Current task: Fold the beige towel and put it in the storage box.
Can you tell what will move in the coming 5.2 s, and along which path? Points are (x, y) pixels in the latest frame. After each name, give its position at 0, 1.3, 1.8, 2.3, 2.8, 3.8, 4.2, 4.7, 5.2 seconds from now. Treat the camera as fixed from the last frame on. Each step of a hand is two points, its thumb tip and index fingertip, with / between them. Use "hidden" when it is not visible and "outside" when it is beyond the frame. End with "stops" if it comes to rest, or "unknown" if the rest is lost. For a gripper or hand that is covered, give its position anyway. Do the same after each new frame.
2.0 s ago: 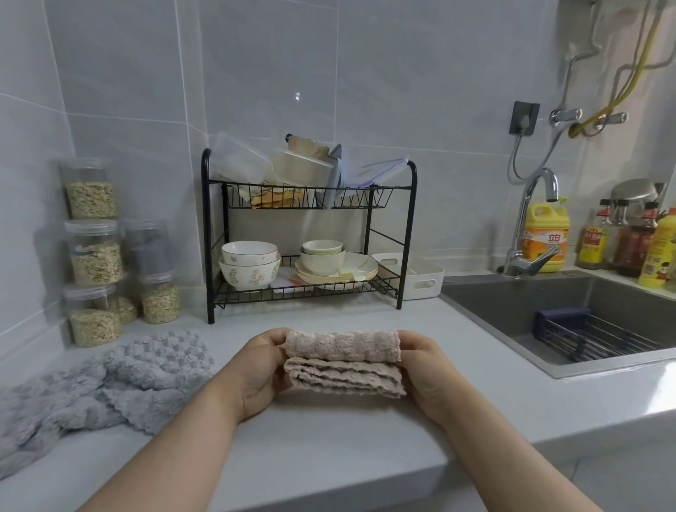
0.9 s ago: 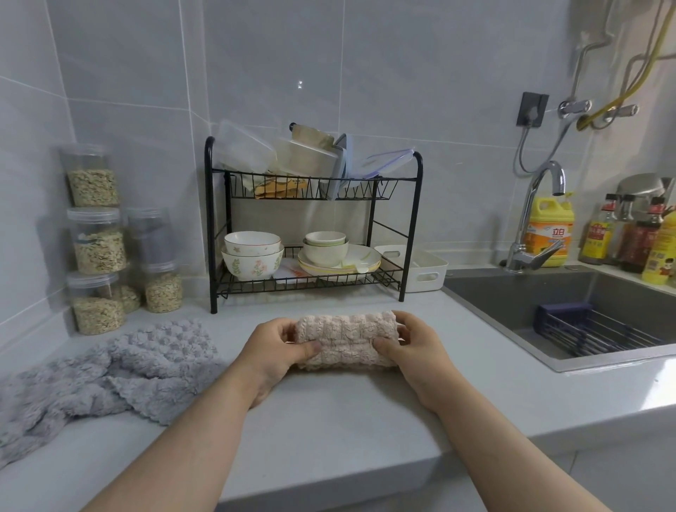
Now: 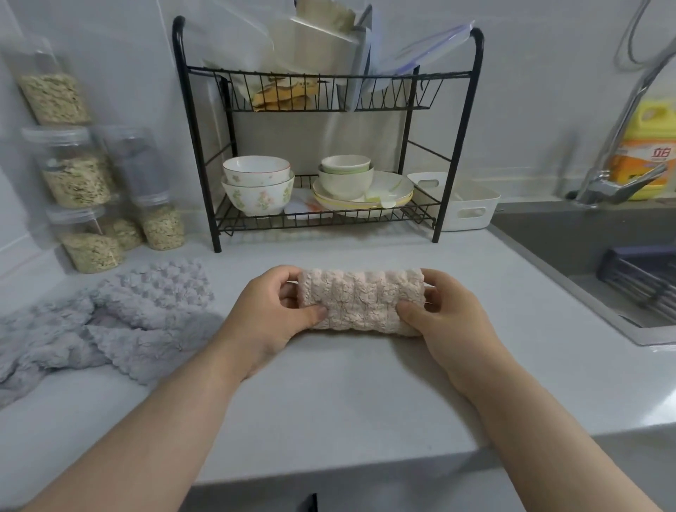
beige textured towel: (361, 302) (674, 56) hidden hidden hidden hidden hidden hidden hidden
left hand: (324, 313)/(317, 282) (636, 37)/(593, 76) unknown
right hand: (399, 303)/(398, 277) outside unknown

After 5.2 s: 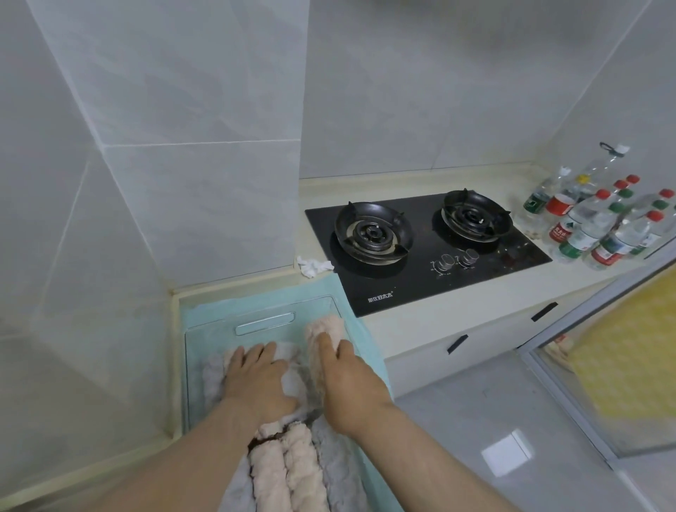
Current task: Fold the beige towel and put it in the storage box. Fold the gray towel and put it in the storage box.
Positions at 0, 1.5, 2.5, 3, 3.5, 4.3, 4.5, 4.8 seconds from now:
beige textured towel: (322, 348) (312, 352) (332, 378) (332, 378) (332, 378) hidden hidden hidden
left hand: (300, 398)/(289, 354) (291, 405)/(284, 359) (223, 333)/(217, 305) outside unknown
right hand: (339, 394)/(324, 332) (301, 364)/(309, 347) (320, 296)/(305, 265) (366, 402)/(337, 371) unknown

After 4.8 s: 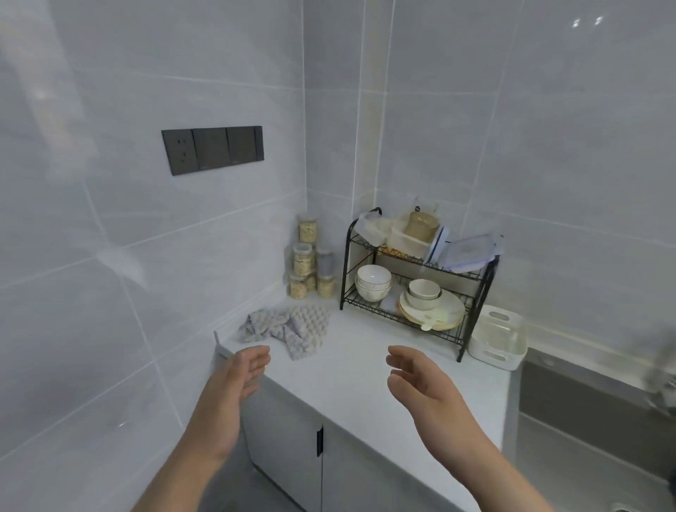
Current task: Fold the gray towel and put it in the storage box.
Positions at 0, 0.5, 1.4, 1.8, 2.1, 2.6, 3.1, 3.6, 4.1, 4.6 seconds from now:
gray textured towel: (287, 327) (287, 327) (293, 326) (295, 331) (286, 332) (281, 340) (328, 349) (343, 343) (337, 377) (338, 375)
left hand: (240, 356)/(272, 345) (270, 255)/(277, 268) (282, 307)/(278, 308) (279, 314)/(283, 311) (288, 319)/(285, 315) (283, 312)/(276, 306) (325, 296)/(317, 291) (313, 328)/(307, 324) (312, 359)/(322, 349) (303, 387)/(329, 349)
right hand: (392, 376)/(386, 350) (348, 299)/(345, 286) (322, 307)/(322, 304) (324, 313)/(324, 313) (327, 313)/(325, 316) (333, 325)/(335, 326) (391, 330)/(390, 331) (395, 376)/(393, 372) (380, 403)/(382, 393) (351, 398)/(383, 379)

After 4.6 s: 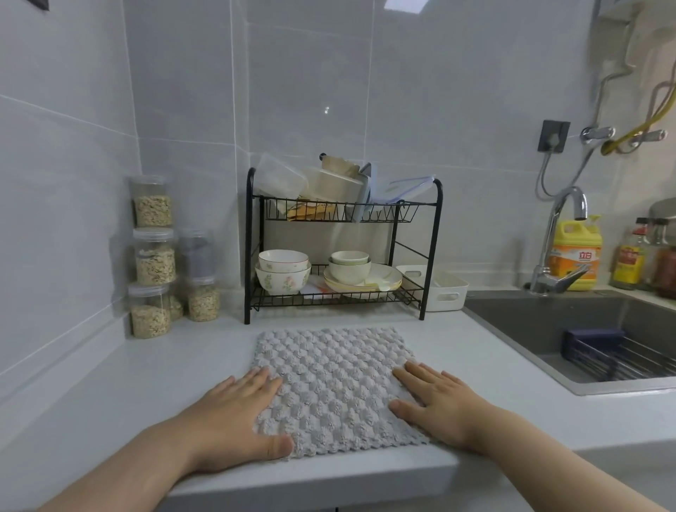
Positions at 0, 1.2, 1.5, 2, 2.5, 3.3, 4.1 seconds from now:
gray textured towel: (336, 389) (342, 402) (340, 387) (347, 396) (351, 406) (346, 404) (359, 402)
left hand: (292, 448)/(283, 368) (275, 333)/(271, 328) (262, 326)/(262, 322) (248, 360)/(252, 362) (223, 431)/(229, 438) (307, 429)/(295, 365) (308, 436)/(296, 367)
right hand: (394, 401)/(392, 363) (397, 323)/(401, 326) (406, 314)/(402, 314) (448, 351)/(447, 354) (477, 420)/(466, 425) (395, 394)/(402, 362) (417, 371)/(425, 370)

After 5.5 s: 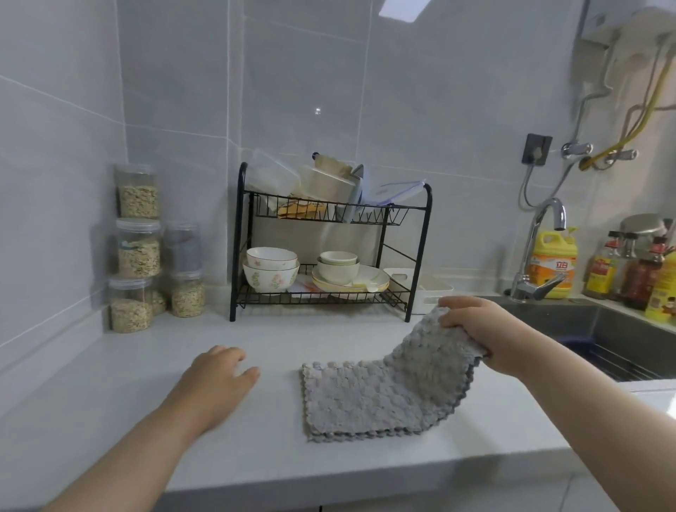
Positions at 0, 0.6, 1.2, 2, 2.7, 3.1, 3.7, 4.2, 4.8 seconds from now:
gray textured towel: (393, 389) (347, 406) (352, 395) (349, 401) (318, 341) (323, 344) (320, 350) (325, 351) (327, 351)
left hand: (258, 362)/(249, 350) (244, 364)/(245, 360) (293, 357)/(293, 334) (351, 374)/(336, 348) (308, 346)/(315, 331) (303, 341)/(307, 333) (283, 360)/(296, 331) (320, 347)/(305, 322) (307, 358)/(304, 349)
right hand: (442, 326)/(434, 307) (323, 358)/(328, 352) (370, 344)/(361, 331) (369, 369)/(367, 351) (373, 319)/(344, 344) (346, 351)/(340, 336) (345, 359)/(344, 342) (346, 342)/(345, 337) (341, 364)/(347, 339)

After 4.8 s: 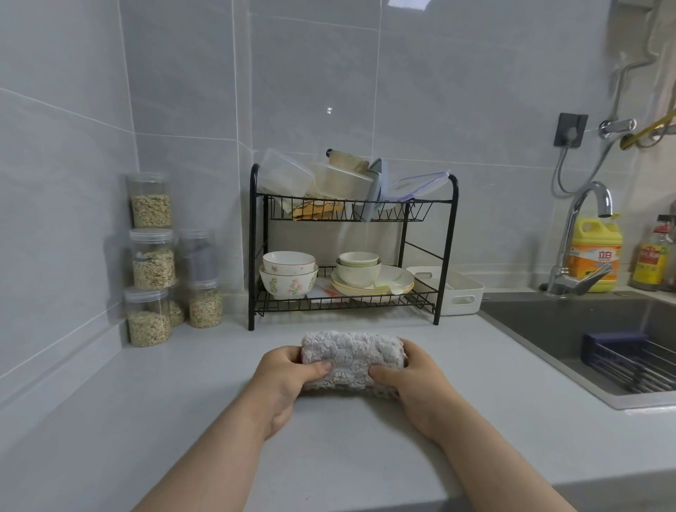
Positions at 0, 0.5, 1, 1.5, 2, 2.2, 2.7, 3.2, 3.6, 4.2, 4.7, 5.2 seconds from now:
gray textured towel: (352, 362) (349, 350) (349, 351) (350, 358) (352, 353) (362, 350) outside hidden hidden outside hidden hidden
left hand: (330, 371)/(327, 361) (322, 347)/(324, 345) (322, 351)/(321, 347) (319, 355)/(324, 348) (331, 352)/(331, 348) (335, 361)/(337, 359) outside/(651, 187) outside unknown
right hand: (368, 377)/(373, 349) (375, 349)/(373, 340) (373, 355)/(372, 341) (368, 353)/(371, 343) (376, 359)/(373, 354) (389, 346)/(393, 344) outside unknown

